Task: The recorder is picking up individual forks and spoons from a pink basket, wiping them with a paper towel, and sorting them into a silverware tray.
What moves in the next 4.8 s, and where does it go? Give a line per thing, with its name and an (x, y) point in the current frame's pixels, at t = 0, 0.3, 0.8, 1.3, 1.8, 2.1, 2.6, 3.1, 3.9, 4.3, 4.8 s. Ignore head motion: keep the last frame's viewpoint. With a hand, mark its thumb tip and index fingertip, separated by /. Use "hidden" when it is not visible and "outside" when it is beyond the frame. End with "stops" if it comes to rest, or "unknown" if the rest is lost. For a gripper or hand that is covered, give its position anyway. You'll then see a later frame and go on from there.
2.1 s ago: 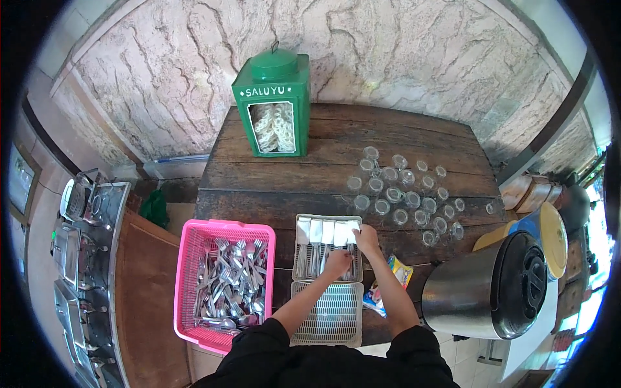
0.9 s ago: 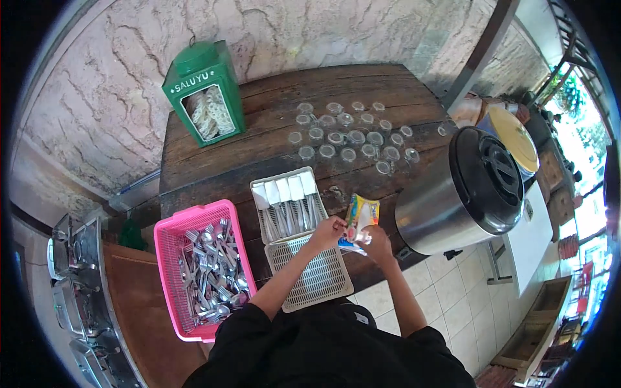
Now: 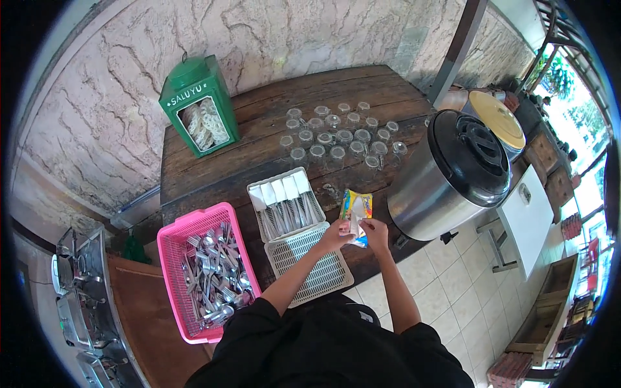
white paper napkin: (356, 219) (352, 222) (312, 239) (263, 265) (234, 269) (231, 269) (247, 278) (250, 277) (232, 281) (244, 276) (251, 277)
white paper napkin: hidden hidden (343, 235) (290, 261) stops
metal spoon: hidden hidden hidden hidden hidden hidden hidden (234, 305) (213, 286) (228, 282) (234, 283)
left hand: (353, 235)/(348, 222) (354, 237)/(349, 218) (295, 240)/(296, 234) (244, 269)/(245, 262) (215, 273)/(216, 266) (199, 270)/(197, 260) (239, 312)/(236, 308) (232, 307)/(233, 302) (202, 272)/(202, 267) (217, 289)/(222, 283) (223, 290)/(229, 285)
right hand: (360, 224)/(363, 221) (354, 226)/(352, 221) (352, 231)/(348, 225) (298, 248)/(301, 232) (243, 267)/(239, 244) (220, 267)/(225, 260) (236, 272)/(243, 268) (241, 271)/(244, 267) (215, 270)/(217, 266) (232, 263)/(235, 260) (240, 264)/(243, 262)

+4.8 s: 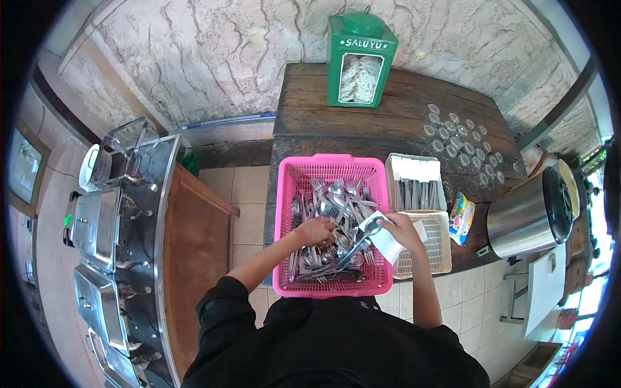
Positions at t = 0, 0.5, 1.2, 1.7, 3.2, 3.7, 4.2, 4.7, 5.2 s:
white paper napkin: (383, 239) (393, 231) (381, 231) (377, 230) (356, 238) (354, 235) (359, 236) (356, 231) (364, 238)
metal spoon: (361, 240) (372, 234) (353, 236) (354, 229) (330, 234) (330, 237) (332, 236) (335, 235) hidden
metal fork: (334, 229) (360, 205) (359, 227) (360, 221) (330, 234) (330, 237) (332, 236) (335, 235) hidden
left hand: (325, 243)/(333, 241) (365, 211)/(369, 205) (360, 229)/(354, 216) (359, 227)/(351, 225) (344, 226)/(342, 229) (341, 230)/(338, 225) (339, 241)/(348, 230) (345, 233)/(341, 233) (349, 238)/(351, 229)
right hand: (379, 223)/(378, 222) (393, 216)/(390, 216) (378, 213)/(376, 214) (374, 209)/(373, 208) (352, 237)/(347, 226) (354, 247)/(352, 236) (355, 230)/(355, 230) (353, 230)/(355, 228) (363, 231)/(358, 227)

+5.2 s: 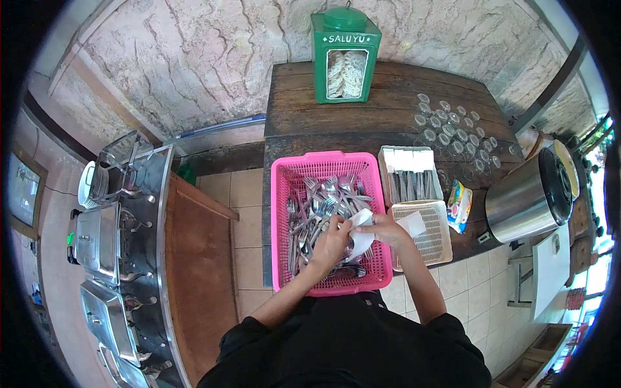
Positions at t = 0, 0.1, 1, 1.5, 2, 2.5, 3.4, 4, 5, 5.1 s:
white paper napkin: (360, 233) (366, 230) (417, 214) (432, 218) (433, 208) (437, 204) (446, 210) (433, 195) (385, 159) (387, 158)
metal spoon: hidden hidden hidden (402, 223) (409, 219) (415, 219) (420, 221) (414, 213) (386, 186) (387, 186)
metal fork: hidden hidden hidden (402, 223) (409, 219) (415, 219) (420, 221) (414, 213) (386, 186) (387, 186)
left hand: (346, 235)/(346, 225) (349, 237)/(352, 225) (393, 230)/(398, 222) (415, 222)/(408, 220) (417, 218)/(411, 215) (423, 214)/(418, 224) (430, 214)/(428, 218) (418, 205)/(419, 214) (402, 207)/(392, 198) (403, 207)/(393, 198)
right hand: (359, 226)/(354, 223) (364, 221)/(359, 220) (406, 225)/(401, 220) (420, 213)/(414, 213) (428, 211)/(423, 210) (432, 216)/(428, 206) (433, 205)/(434, 200) (423, 205)/(419, 206) (381, 167)/(386, 170) (381, 167)/(386, 168)

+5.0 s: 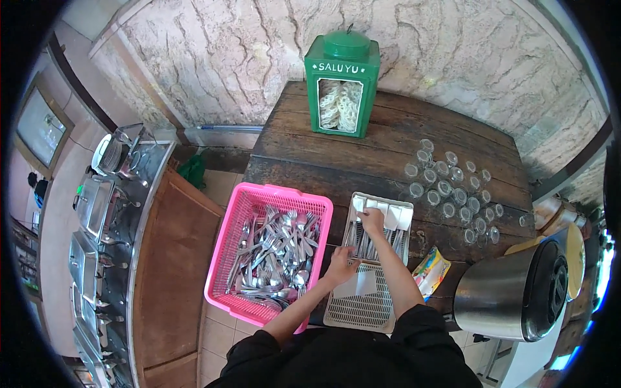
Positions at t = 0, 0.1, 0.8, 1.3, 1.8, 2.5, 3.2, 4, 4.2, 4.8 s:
white paper napkin: (358, 284) (358, 284) (363, 282) (362, 287) (364, 271) (326, 287) (331, 277) (322, 289) (320, 291) (333, 284)
metal spoon: hidden hidden hidden hidden hidden hidden (296, 292) (293, 270) (293, 271) (300, 286)
left hand: (359, 261)/(353, 249) (359, 262)/(353, 249) (351, 280)/(354, 274) (359, 283)/(356, 279) (349, 281)/(357, 279) (303, 296)/(302, 270) (292, 294)/(292, 287) (287, 278)/(288, 273) (286, 283)/(293, 271) (270, 280)/(277, 274)
right hand: (357, 213)/(362, 216) (356, 213)/(363, 215) (371, 267)/(374, 262) (373, 284)/(378, 282) (382, 276)/(379, 276) (326, 282)/(332, 259) (321, 271)/(330, 272) (304, 276)/(307, 277) (298, 274)/(303, 279) (321, 276)/(325, 276)

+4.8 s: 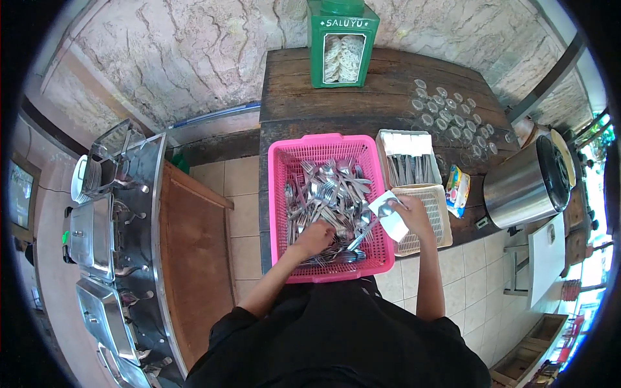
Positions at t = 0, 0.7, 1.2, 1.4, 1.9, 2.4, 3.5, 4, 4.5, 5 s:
white paper napkin: (390, 216) (392, 225) (382, 231) (382, 230) (383, 226) (375, 236) (373, 242) (369, 238) (371, 234) (356, 230)
metal spoon: (373, 223) (369, 225) (356, 232) (361, 220) (358, 223) (346, 242) hidden hidden hidden hidden
metal fork: (332, 236) (348, 240) (353, 235) (361, 220) (362, 220) (346, 242) hidden hidden hidden hidden
left hand: (330, 236)/(334, 228) (354, 221)/(352, 218) (361, 219)/(357, 218) (362, 219)/(354, 218) (353, 230)/(357, 237) (345, 217)/(357, 227) (352, 229)/(349, 223) (343, 230)/(351, 221) (350, 227)/(346, 224) (345, 225)/(346, 216)
right hand: (392, 203)/(392, 205) (388, 208)/(389, 213) (374, 211)/(376, 217) (374, 211)/(376, 216) (376, 210)/(376, 208) (364, 214)/(361, 211) (359, 235)/(358, 225) (360, 215)/(362, 221) (357, 217)/(360, 215) (360, 216)/(354, 214)

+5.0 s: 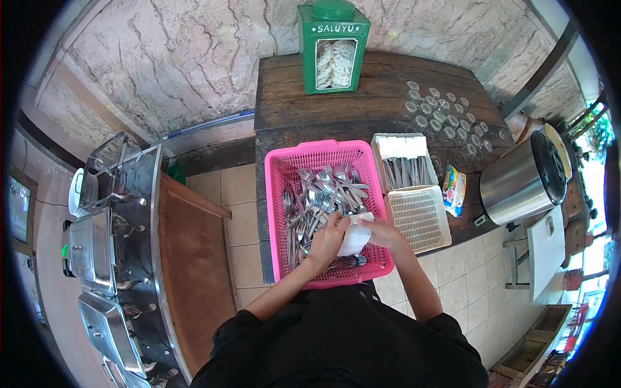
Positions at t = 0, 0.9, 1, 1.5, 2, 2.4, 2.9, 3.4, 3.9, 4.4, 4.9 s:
white paper napkin: (355, 235) (357, 238) (358, 239) (356, 230) (352, 222) (352, 215) (377, 202) (403, 198) (416, 164) (387, 150) (386, 151)
metal spoon: hidden hidden hidden hidden (338, 245) (341, 251) (364, 242) (386, 232) (415, 197) (395, 172) (395, 174)
metal fork: hidden hidden hidden hidden (338, 245) (341, 251) (364, 242) (386, 232) (415, 197) (395, 172) (395, 174)
left hand: (344, 230)/(345, 222) (340, 234)/(342, 225) (339, 238)/(345, 228) (343, 230)/(338, 223) (342, 231)/(338, 225) (347, 227)/(347, 226) (379, 225)/(377, 205) (401, 199)/(391, 181) (411, 165)/(406, 150) (391, 173)/(387, 163) (393, 176)/(388, 166)
right hand: (358, 221)/(352, 219) (351, 239)/(350, 231) (351, 239)/(349, 230) (351, 225)/(353, 224) (351, 224)/(350, 225) (356, 225)/(352, 223) (374, 221)/(374, 210) (399, 211)/(404, 206) (414, 174)/(411, 178) (386, 155)/(389, 158) (385, 157)/(390, 151)

